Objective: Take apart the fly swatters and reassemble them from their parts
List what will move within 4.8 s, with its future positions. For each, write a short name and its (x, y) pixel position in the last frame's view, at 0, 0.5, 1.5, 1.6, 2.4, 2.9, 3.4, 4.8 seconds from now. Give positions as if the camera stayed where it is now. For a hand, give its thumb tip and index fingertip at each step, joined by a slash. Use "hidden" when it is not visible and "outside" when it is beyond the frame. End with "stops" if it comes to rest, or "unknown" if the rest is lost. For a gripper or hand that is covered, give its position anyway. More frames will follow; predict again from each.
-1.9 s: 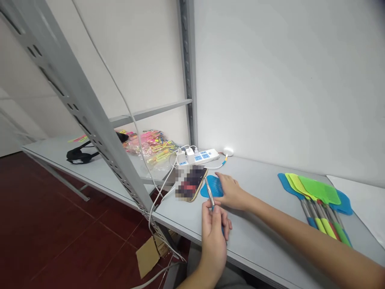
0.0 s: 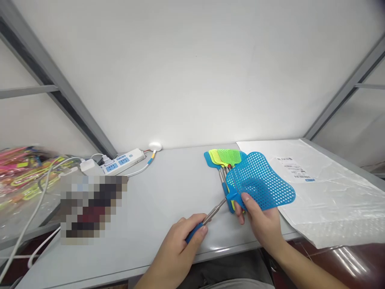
blue mesh swatter head: (260, 181) (256, 180) (248, 184) (251, 185) (282, 179) (308, 173) (299, 197) hidden
telescopic metal rod: (215, 211) (215, 212) (209, 222) (208, 223) (216, 222) (225, 204) (226, 216) (233, 210)
blue handle grip: (194, 233) (194, 234) (188, 244) (187, 246) hidden hidden (130, 246) (99, 243)
left hand: (203, 229)/(208, 218) (203, 232)/(209, 218) (201, 241)/(209, 239) (200, 242)/(206, 250) (194, 236)/(188, 247) (177, 223)/(173, 232) (188, 229)/(182, 240) (160, 218)/(157, 229)
right hand: (241, 192)/(240, 205) (242, 192)/(243, 210) (230, 200)/(240, 221) (231, 202)/(241, 229) unknown

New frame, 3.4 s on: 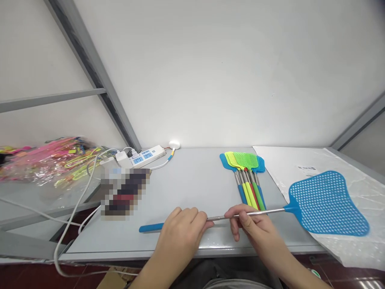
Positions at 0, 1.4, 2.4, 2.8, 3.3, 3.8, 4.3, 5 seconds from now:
blue mesh swatter head: (328, 204) hidden hidden hidden hidden outside outside hidden
telescopic metal rod: (247, 214) (255, 208) (254, 215) (244, 204) (258, 191) (246, 206) (270, 214) (277, 220)
blue handle grip: (159, 227) (137, 219) (129, 206) (75, 210) (9, 249) (122, 199) (145, 197) (160, 214)
left hand: (209, 221)/(202, 231) (184, 207)/(181, 217) (208, 233)/(223, 227) (178, 187)/(184, 215) (153, 198)/(164, 220) (172, 202)/(173, 197) (197, 205)/(199, 202) (175, 212)/(182, 209)
right hand: (238, 210)/(225, 219) (319, 182)/(322, 205) (275, 202)/(263, 219) (280, 183)/(277, 207) (327, 153)/(316, 179) (288, 211)/(282, 206) (301, 214)/(293, 215) (303, 217)/(293, 221)

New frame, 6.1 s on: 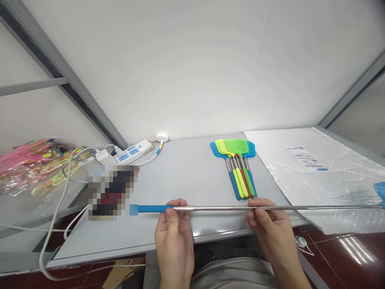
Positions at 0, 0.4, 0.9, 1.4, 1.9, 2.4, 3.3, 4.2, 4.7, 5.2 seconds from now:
blue mesh swatter head: (380, 193) (362, 190) (359, 196) (348, 212) (294, 190) (284, 214) (283, 158) (240, 140) (246, 141) (244, 142)
telescopic metal rod: (271, 208) (233, 197) (234, 202) (237, 206) (203, 197) (220, 207) (252, 189) (242, 156) (246, 157) (244, 159)
blue handle grip: (152, 209) (118, 202) (116, 207) (152, 202) (122, 204) (180, 202) hidden hidden hidden (246, 182)
left hand: (167, 206)/(173, 203) (136, 197)/(144, 196) (133, 202)/(141, 200) (174, 200)/(178, 199) (143, 198)/(148, 196) (205, 203)/(210, 201) unknown
right hand: (257, 208)/(251, 204) (279, 192)/(274, 190) (278, 196)/(276, 196) (247, 209)/(245, 203) (289, 188)/(278, 185) (259, 211)/(241, 197) (279, 184)/(273, 180) (251, 187)/(250, 172) (249, 188)/(246, 174) (248, 188)/(247, 173)

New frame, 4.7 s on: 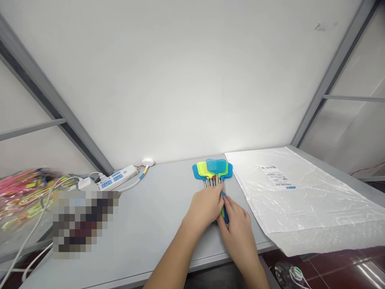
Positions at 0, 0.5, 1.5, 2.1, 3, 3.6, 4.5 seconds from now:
blue mesh swatter head: (217, 166) (216, 166) (212, 167) (203, 172) (188, 180) (185, 178) (185, 178)
telescopic metal rod: (217, 181) (217, 183) hidden hidden (166, 183) stops
blue handle grip: hidden (218, 205) hidden hidden hidden hidden (140, 188)
bunch of colorful fly swatters: (214, 180) (213, 182) (214, 187) (198, 185) (176, 183) (169, 182) (169, 182)
left hand: (220, 197)/(220, 199) (219, 189)/(213, 196) (225, 181)/(210, 185) unknown
right hand: (220, 212)/(221, 197) (218, 212)/(221, 197) (217, 212)/(225, 197) (185, 239)/(186, 222) (209, 218)/(213, 204) (208, 221)/(210, 206) (205, 219)/(208, 201)

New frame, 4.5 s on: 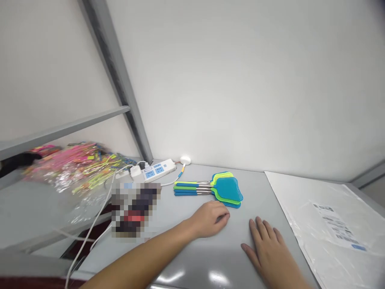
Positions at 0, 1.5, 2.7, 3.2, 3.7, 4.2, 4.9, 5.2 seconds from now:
blue mesh swatter head: (227, 189) (227, 189) (270, 275) (266, 252) (263, 240) (265, 230) (270, 251) (269, 259)
telescopic metal rod: (204, 189) (204, 189) (223, 262) (221, 250) (221, 239) (228, 228) (230, 239) (226, 246)
blue handle grip: (185, 189) (188, 189) (197, 262) (202, 261) (205, 253) (213, 238) (213, 246) (195, 257)
left hand: (228, 217)/(228, 221) (188, 186)/(190, 185) (202, 265)/(206, 260) (202, 269)/(204, 258) (209, 254)/(209, 247) (218, 239)/(216, 232) (223, 248)/(220, 240) (241, 257)/(239, 248)
right hand: (245, 243)/(249, 223) (241, 215)/(251, 223) (285, 267)/(272, 248) (313, 271)/(310, 248) (332, 287)/(320, 256) (284, 244)/(280, 222) (278, 253)/(281, 256) (275, 263)/(266, 253)

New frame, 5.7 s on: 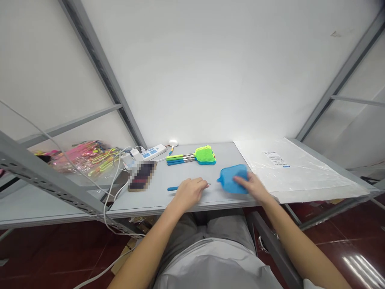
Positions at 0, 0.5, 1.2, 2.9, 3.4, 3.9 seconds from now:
blue mesh swatter head: (233, 179) (207, 179) (151, 183) (152, 150) stops
telescopic metal rod: (202, 185) (181, 183) (122, 207) (175, 168) (192, 165) (195, 163)
blue handle grip: (174, 189) (151, 194) (150, 205) hidden hidden hidden
left hand: (202, 185)/(202, 188) (196, 178)/(188, 189) (110, 203)/(125, 209) (151, 165)/(157, 169) (189, 161)/(196, 164) (188, 161)/(192, 166)
right hand: (241, 175)/(239, 175) (209, 176)/(211, 166) (168, 194)/(163, 187) unknown

